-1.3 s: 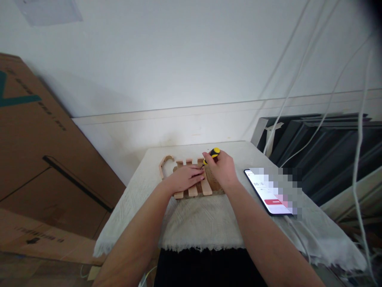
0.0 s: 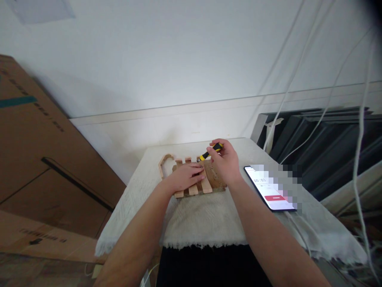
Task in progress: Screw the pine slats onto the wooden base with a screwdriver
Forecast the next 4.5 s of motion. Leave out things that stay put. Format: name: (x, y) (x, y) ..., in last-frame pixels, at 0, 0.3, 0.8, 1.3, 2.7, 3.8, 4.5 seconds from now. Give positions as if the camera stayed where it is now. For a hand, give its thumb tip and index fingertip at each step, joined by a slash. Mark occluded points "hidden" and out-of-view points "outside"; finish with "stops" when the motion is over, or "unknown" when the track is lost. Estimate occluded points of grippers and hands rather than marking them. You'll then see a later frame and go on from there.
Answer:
yellow and black screwdriver: (209, 153) (211, 151) (210, 151) (208, 153) (202, 153) (199, 154) (198, 154)
right hand: (209, 148)/(211, 144) (210, 148)/(212, 139) (206, 151)/(206, 140) (204, 153)/(204, 142) (199, 157)/(200, 149) (195, 159)/(196, 156) (196, 159)/(198, 153)

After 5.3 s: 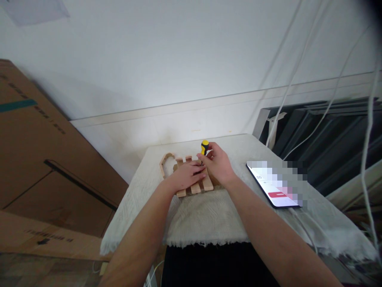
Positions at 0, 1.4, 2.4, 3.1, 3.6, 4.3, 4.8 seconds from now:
yellow and black screwdriver: (204, 149) (206, 149) (206, 148) (205, 145) (211, 144) stops
right hand: (199, 155)/(202, 149) (200, 153)/(204, 148) (200, 153)/(205, 148) (204, 153)/(202, 149) (207, 150)/(206, 147) stops

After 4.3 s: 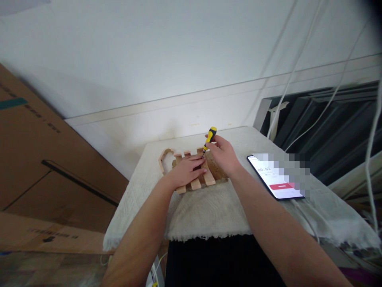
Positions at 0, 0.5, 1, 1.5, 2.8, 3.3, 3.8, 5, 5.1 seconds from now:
yellow and black screwdriver: (209, 139) (208, 139) (207, 138) (207, 138) (204, 139) (205, 139) (206, 139) (189, 144) (189, 147)
right hand: (206, 142)/(205, 141) (205, 145)/(203, 142) (202, 145)/(205, 142) (203, 145)/(204, 142) (200, 147)/(201, 144) (200, 146)/(204, 144) (200, 146)/(204, 144) (198, 152)/(198, 133) (195, 155)/(192, 139)

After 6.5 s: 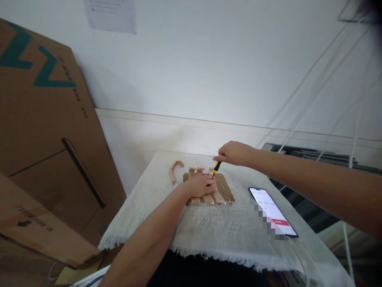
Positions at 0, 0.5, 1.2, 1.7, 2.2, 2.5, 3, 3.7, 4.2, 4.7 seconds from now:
right hand: (214, 159)/(221, 160) (215, 160)/(223, 162) (214, 162)/(214, 162) (213, 171)/(213, 170) (212, 168)/(218, 167) (218, 170)/(217, 167) (217, 170)/(215, 165) (216, 170)/(219, 171) (215, 165)/(216, 164) (213, 168)/(213, 166)

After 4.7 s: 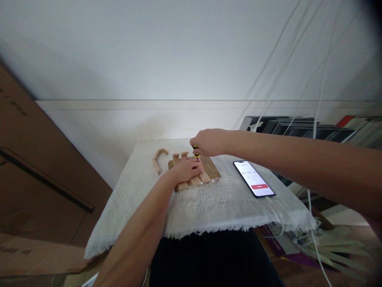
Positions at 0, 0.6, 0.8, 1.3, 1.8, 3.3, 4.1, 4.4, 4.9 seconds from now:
right hand: (195, 151)/(196, 149) (191, 143)/(197, 144) (195, 141)/(200, 145) (195, 144)/(199, 144) (196, 145)/(199, 146) (198, 144)/(195, 144) (198, 141)/(205, 142) (196, 142)/(198, 142) (188, 147)/(187, 144)

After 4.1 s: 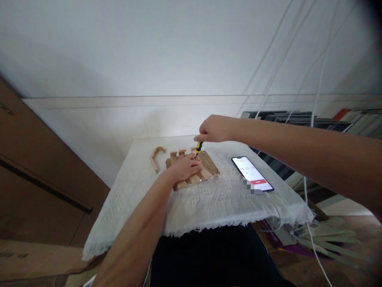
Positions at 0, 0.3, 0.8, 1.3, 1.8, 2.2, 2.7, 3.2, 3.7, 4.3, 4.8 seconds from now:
left hand: (200, 167)/(201, 169) (201, 167)/(201, 169) (201, 167)/(202, 168) (202, 167)/(202, 166) (201, 166)/(202, 166) (202, 167)/(202, 167) (202, 167)/(203, 165) (202, 166)/(202, 166) (192, 163)/(202, 162) (191, 164)/(201, 165) (191, 155)/(195, 154)
right hand: (196, 137)/(203, 139) (193, 139)/(196, 139) (185, 144)/(185, 141) (192, 139)/(192, 140) (190, 133)/(193, 136) (193, 139)/(194, 135) (198, 138)/(194, 137) (194, 143)/(196, 142) (201, 148)/(197, 146) (195, 145)/(197, 147) (196, 144)/(196, 145)

